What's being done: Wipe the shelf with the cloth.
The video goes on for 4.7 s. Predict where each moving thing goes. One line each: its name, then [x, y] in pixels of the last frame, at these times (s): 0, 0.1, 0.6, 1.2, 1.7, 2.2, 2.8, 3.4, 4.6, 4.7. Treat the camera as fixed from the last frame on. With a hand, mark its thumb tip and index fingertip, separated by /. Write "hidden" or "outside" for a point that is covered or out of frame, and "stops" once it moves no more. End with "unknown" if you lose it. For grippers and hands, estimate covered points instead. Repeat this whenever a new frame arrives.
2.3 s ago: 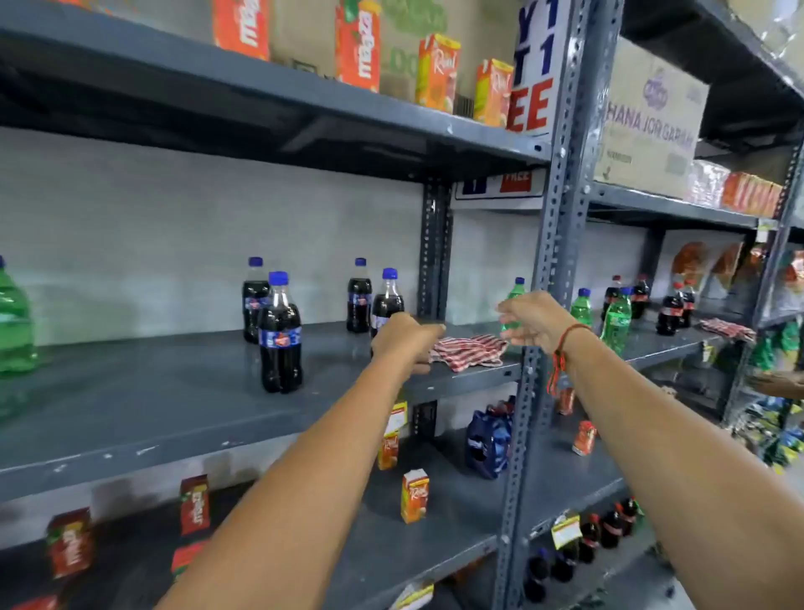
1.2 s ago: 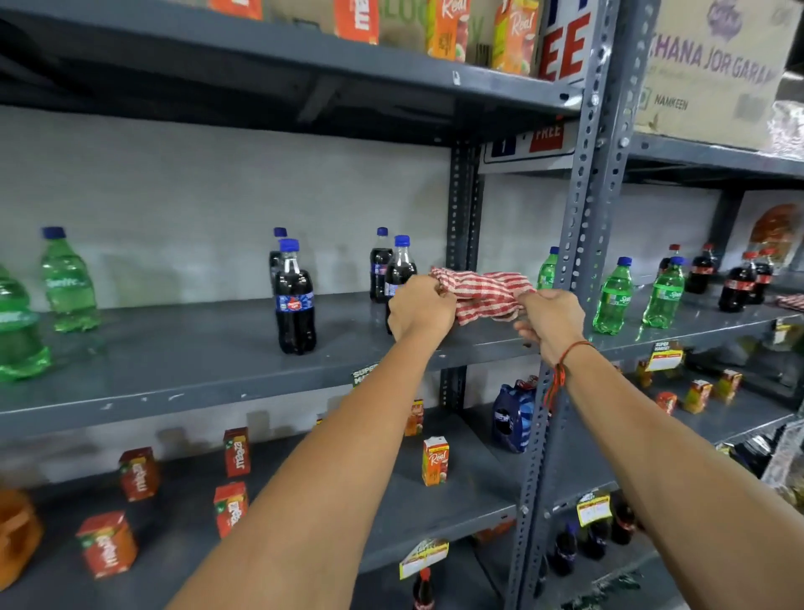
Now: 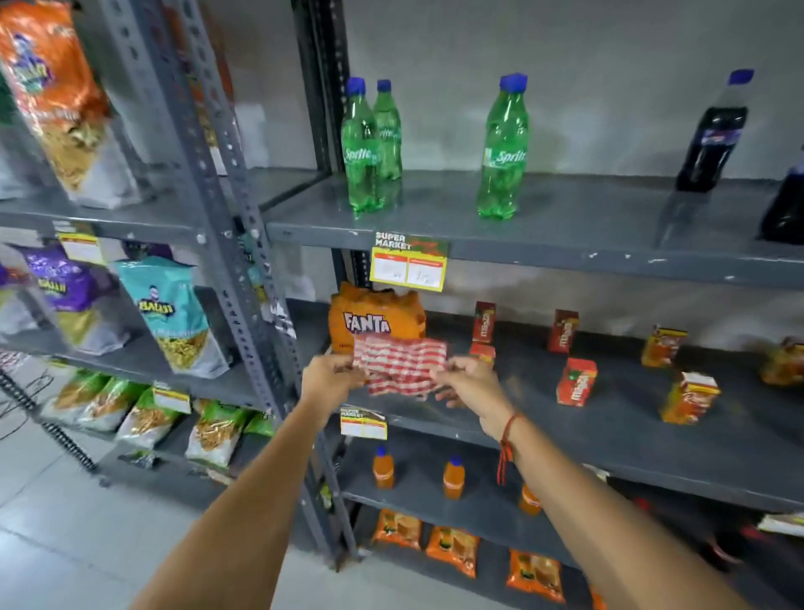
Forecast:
red and white checkered cloth: [400, 365] [399, 377] [398, 390] [378, 382] [388, 388] [421, 395] [480, 404] [501, 416] [598, 439] [620, 441]
left hand: [366, 377]/[364, 380] [368, 390]/[370, 386] [368, 393]/[373, 392] [351, 375]/[347, 359] [351, 389]/[346, 367] [370, 386]/[358, 369] [431, 399]/[424, 377] [434, 401]/[428, 382] [550, 440]/[532, 421] [552, 439]/[534, 418]
right hand: [433, 374]/[433, 376] [429, 386]/[430, 387] [421, 401]/[424, 401] [369, 394]/[378, 359] [372, 394]/[366, 372] [415, 413]/[399, 382] [486, 416]/[475, 385] [496, 429]/[482, 392] [596, 454]/[574, 418] [616, 457]/[595, 418]

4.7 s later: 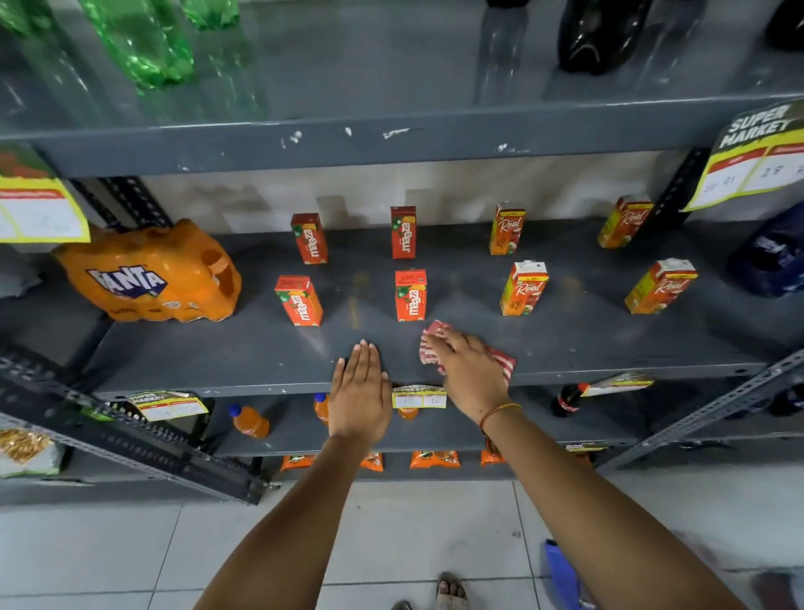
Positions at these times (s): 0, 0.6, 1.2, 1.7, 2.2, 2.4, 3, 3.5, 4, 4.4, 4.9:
red and white checkered cloth: [460, 351] [487, 354] [600, 342] [594, 349] [666, 347] [699, 352] [725, 340] [686, 252] [639, 239] [651, 245] [692, 296]
left hand: [382, 373]/[369, 348] [443, 363]/[429, 335] [523, 352]/[501, 329] [555, 357]/[532, 334] [590, 352]/[573, 322] [600, 351]/[582, 321] [618, 346]/[601, 316] stops
right hand: [453, 371]/[432, 333] [472, 375]/[450, 339] [605, 363]/[580, 328] [584, 369]/[562, 333] [668, 365]/[643, 328] [700, 370]/[679, 334] [726, 346]/[719, 314] [686, 259]/[702, 238] [653, 243]/[641, 226] [657, 261]/[652, 231] [694, 321]/[685, 286]

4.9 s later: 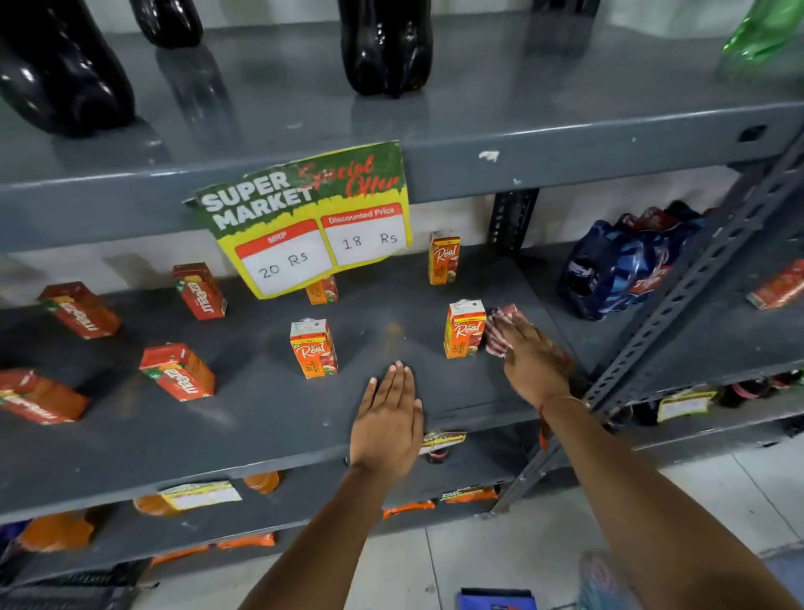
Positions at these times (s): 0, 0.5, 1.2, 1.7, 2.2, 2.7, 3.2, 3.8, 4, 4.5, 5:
red and white checkered cloth: [509, 331] [462, 408] [372, 330] [366, 314] [361, 302] [378, 362] [305, 511] [230, 364] [243, 313] [248, 306] [248, 372]
left hand: [416, 401]/[405, 370] [408, 406]/[403, 371] [323, 419]/[319, 394] [325, 426]/[322, 394] [326, 428]/[322, 395] [318, 424]/[318, 386] [279, 438]/[282, 401] [152, 465]/[168, 422] [171, 465]/[177, 431] [170, 464]/[175, 425] [162, 471]/[174, 434]
right hand: [512, 358]/[502, 320] [481, 437]/[447, 397] [390, 348]/[368, 310] unknown

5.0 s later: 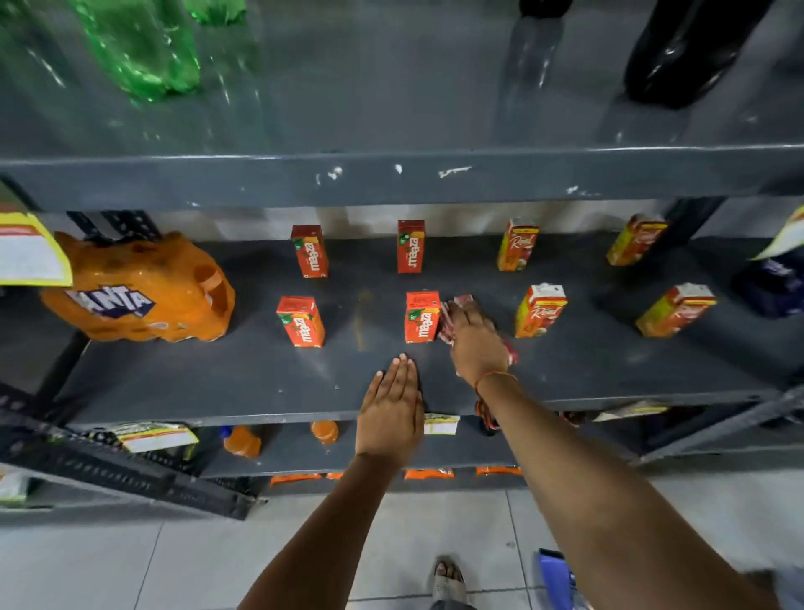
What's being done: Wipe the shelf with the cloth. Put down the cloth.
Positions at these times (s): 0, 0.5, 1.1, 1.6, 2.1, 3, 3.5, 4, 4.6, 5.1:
red and white checkered cloth: [462, 325] [420, 446] [346, 340] [353, 275] [352, 282] [330, 399] [269, 428] [239, 396] [267, 400] [432, 385]
left hand: [414, 399]/[407, 370] [395, 402]/[397, 365] [272, 388]/[266, 355] [277, 386]/[274, 357] [275, 386]/[273, 358] [267, 388]/[271, 351] [235, 401]/[239, 367] [193, 403]/[202, 382] [239, 392]/[228, 414] [388, 406]/[386, 423]
right hand: [457, 343]/[458, 300] [424, 452]/[411, 438] [363, 351]/[347, 311] [356, 286]/[355, 254] [352, 291]/[351, 256] [339, 421]/[321, 380] [297, 432]/[251, 391] [258, 406]/[218, 369] [292, 392]/[315, 404] [481, 367]/[498, 388]

